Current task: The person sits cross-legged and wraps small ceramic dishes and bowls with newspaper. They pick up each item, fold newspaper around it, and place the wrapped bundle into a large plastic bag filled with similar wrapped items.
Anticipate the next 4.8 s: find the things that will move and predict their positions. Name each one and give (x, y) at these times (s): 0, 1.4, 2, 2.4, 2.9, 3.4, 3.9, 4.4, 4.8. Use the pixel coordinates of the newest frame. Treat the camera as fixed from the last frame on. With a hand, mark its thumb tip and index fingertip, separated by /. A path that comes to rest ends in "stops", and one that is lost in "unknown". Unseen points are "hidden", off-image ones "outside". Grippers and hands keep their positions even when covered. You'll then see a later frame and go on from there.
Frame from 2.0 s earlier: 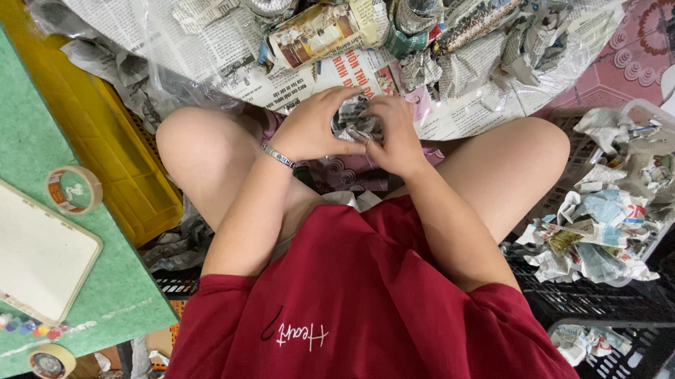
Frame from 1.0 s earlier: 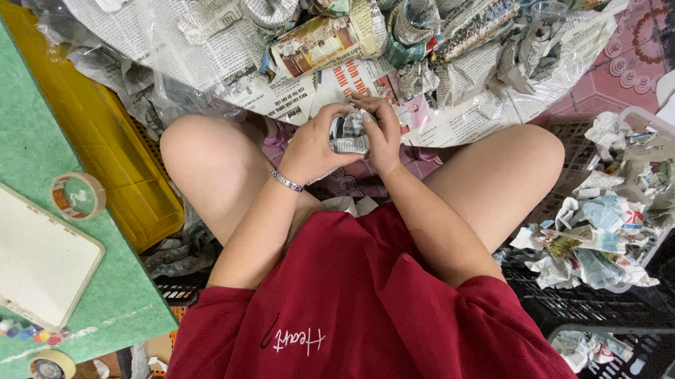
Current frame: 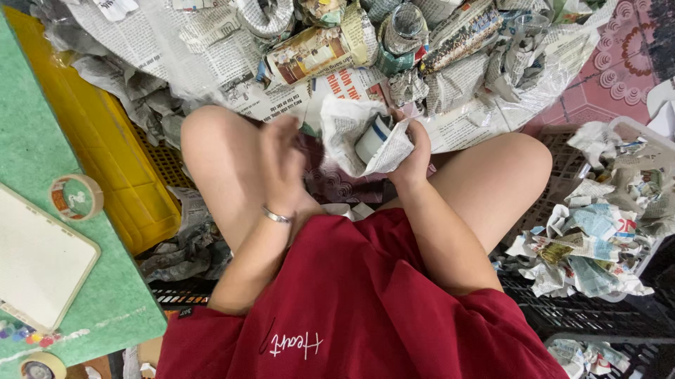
small ceramic cup wrapped in newspaper: (366, 138) (359, 160) (371, 156) (363, 171) (359, 181) (354, 181) (352, 187) (355, 175) (374, 159)
left hand: (301, 145)/(285, 110) (352, 162)/(362, 136) (370, 190)/(362, 147) (371, 186)/(354, 175) (351, 160)/(345, 176) (339, 157)/(345, 168) (344, 155)/(349, 170) (340, 133)/(362, 143) (382, 189)/(354, 129)
right hand: (411, 119)/(393, 109) (355, 167)/(358, 135) (387, 130)/(376, 122) (379, 131)/(362, 130) (371, 134)/(350, 147) (360, 150)/(357, 160) (356, 168)/(354, 176) (364, 150)/(351, 153) (392, 126)/(368, 127)

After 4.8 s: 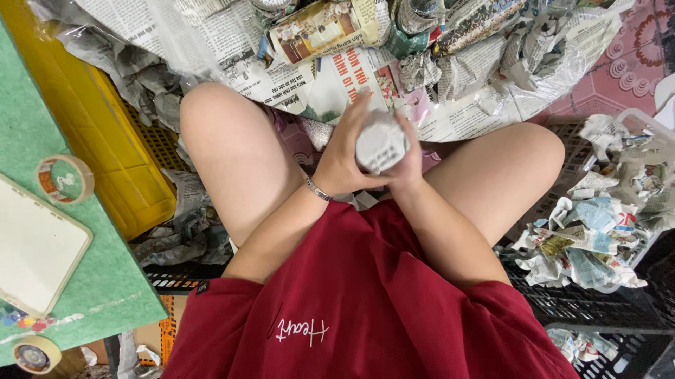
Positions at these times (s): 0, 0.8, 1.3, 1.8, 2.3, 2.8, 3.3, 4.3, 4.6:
small ceramic cup wrapped in newspaper: (381, 145) (377, 158) (368, 142) (370, 145) (377, 151) (375, 152) (364, 157) (361, 157) (358, 157)
left hand: (389, 178)/(363, 113) (387, 176)/(374, 138) (375, 158)/(361, 120) (376, 162)/(370, 128) (380, 174)/(383, 134) (371, 152)/(370, 103) (349, 130)/(355, 126) (338, 131)/(350, 131) (336, 131)/(346, 122)
right hand: (401, 112)/(376, 111) (388, 122)/(369, 122) (386, 129)/(376, 93) (385, 114)/(357, 108) (399, 114)/(372, 118) (393, 123)/(379, 122) (378, 148)/(387, 156) (384, 126)/(371, 135) (377, 128)/(370, 142)

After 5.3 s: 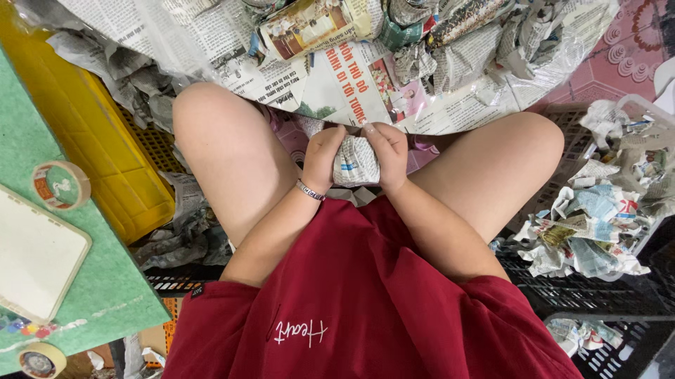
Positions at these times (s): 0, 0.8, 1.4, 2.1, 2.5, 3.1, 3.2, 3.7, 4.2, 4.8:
small ceramic cup wrapped in newspaper: (355, 160) (367, 144) (354, 158) (360, 162) (352, 163) (363, 143) (373, 127) (354, 134) (351, 148) (363, 91)
left hand: (341, 131)/(348, 143) (333, 130)/(345, 100) (353, 153)/(365, 138) (350, 156)/(363, 133) (348, 148)/(355, 126) (321, 114)/(350, 112) (326, 115)/(343, 101) (371, 145)/(355, 117) (367, 153)/(358, 127) (353, 128)/(332, 81)
right hand: (370, 129)/(363, 143) (379, 134)/(393, 146) (341, 177)/(360, 177) (352, 166)/(363, 144) (335, 179)/(332, 129) (375, 119)/(367, 109) (401, 100)/(384, 97) (376, 105)/(353, 98) (371, 121)/(350, 120) (359, 96)/(362, 70)

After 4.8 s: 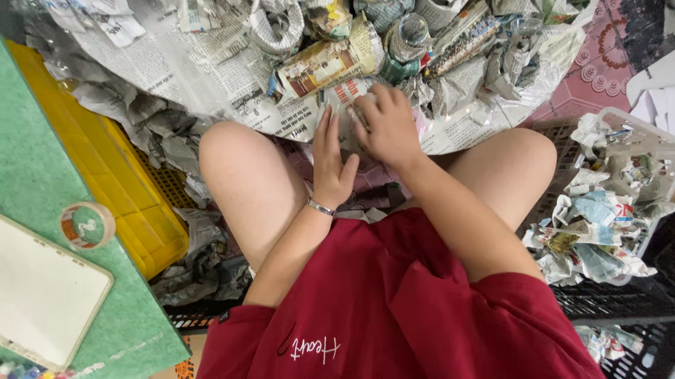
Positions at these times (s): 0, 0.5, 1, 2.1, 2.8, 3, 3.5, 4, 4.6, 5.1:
small ceramic cup wrapped in newspaper: (364, 121) (367, 113) hidden (390, 103) stops
crumpled newspaper sheet with dark photo: hidden hidden hidden outside (370, 74) (365, 92) (406, 69) (376, 33) (344, 19) outside
left hand: (357, 155)/(334, 114) (351, 145)/(337, 117) (342, 139)/(341, 116) (338, 19)/outside (369, 80)/(370, 60) (366, 86)/(367, 71) (358, 50)/(358, 41) (333, 39)/(337, 27) (307, 18)/outside (336, 1)/outside
right hand: (359, 125)/(360, 102) (356, 113)/(361, 85) (361, 116)/(368, 65) outside (426, 113)/(425, 45) (430, 91)/(420, 62) (512, 25)/(485, 24) (401, 96)/(411, 57) outside outside

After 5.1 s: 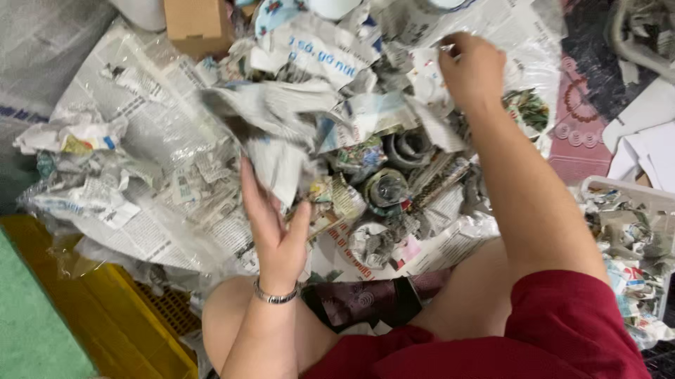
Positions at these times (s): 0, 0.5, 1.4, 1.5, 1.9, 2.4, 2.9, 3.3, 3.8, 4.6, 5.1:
crumpled newspaper sheet with dark photo: (271, 128) (254, 131) (254, 131) (252, 118) (190, 137) (168, 148) stops
newspaper sheet with blue headline: (316, 55) (316, 55) (291, 58) (281, 60) (291, 72) (332, 64) (346, 206) (352, 214) (297, 192) (368, 198) (375, 199)
torn newspaper piece with blue lettering: hidden hidden hidden hidden hidden hidden hidden hidden (425, 176) (455, 88) (455, 88)
newspaper scrap with light blue panel: (364, 118) (346, 127) (371, 74) stops
left hand: (305, 202)/(246, 164) (351, 202)/(354, 190) (354, 204)/(356, 191) (352, 203)/(354, 192) (351, 203)/(351, 192) (354, 194)/(350, 172) (321, 213)/(337, 196) (328, 216)/(333, 210) (282, 201)/(285, 183) (363, 227)/(367, 206) (352, 225)/(356, 210)
right hand: (441, 54)/(444, 44) (361, 145)/(360, 84) (333, 82)/(314, 73) (324, 78)/(308, 59) (336, 21)/(333, 38) (385, 29)/(378, 40) (413, 204)/(411, 179) (426, 187)/(412, 191) (475, 144)/(459, 146) (414, 211)/(416, 163) (440, 168)/(432, 172)

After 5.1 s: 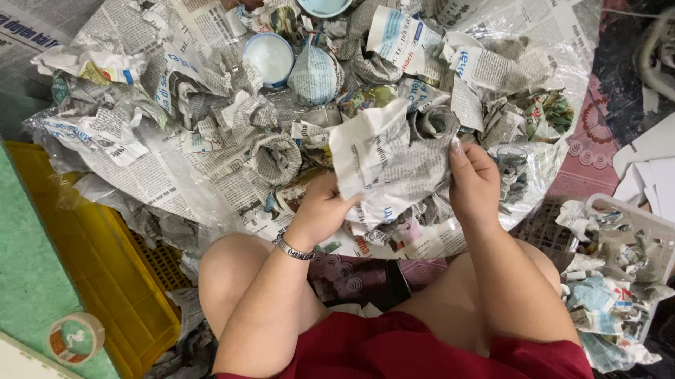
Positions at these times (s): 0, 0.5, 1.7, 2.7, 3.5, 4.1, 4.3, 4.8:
newspaper sheet with blue headline: (388, 166) (373, 168) (379, 216) (293, 116) (320, 123) (369, 188) (358, 171) (357, 180)
blue and white ceramic dish: outside outside outside outside outside (346, 287) (375, 248) (435, 176)
left hand: (360, 193)/(366, 179) (346, 167)/(349, 163) (371, 213)/(356, 150) (296, 131)/(302, 133) (316, 135)/(324, 138) (352, 185)/(360, 198) (348, 182)/(352, 201) (355, 194)/(360, 180)
right hand: (457, 149)/(447, 153) (446, 163)/(463, 129) (423, 187)/(410, 180) outside outside (384, 284)/(374, 282) (416, 250)/(387, 235) (451, 206)/(445, 191)

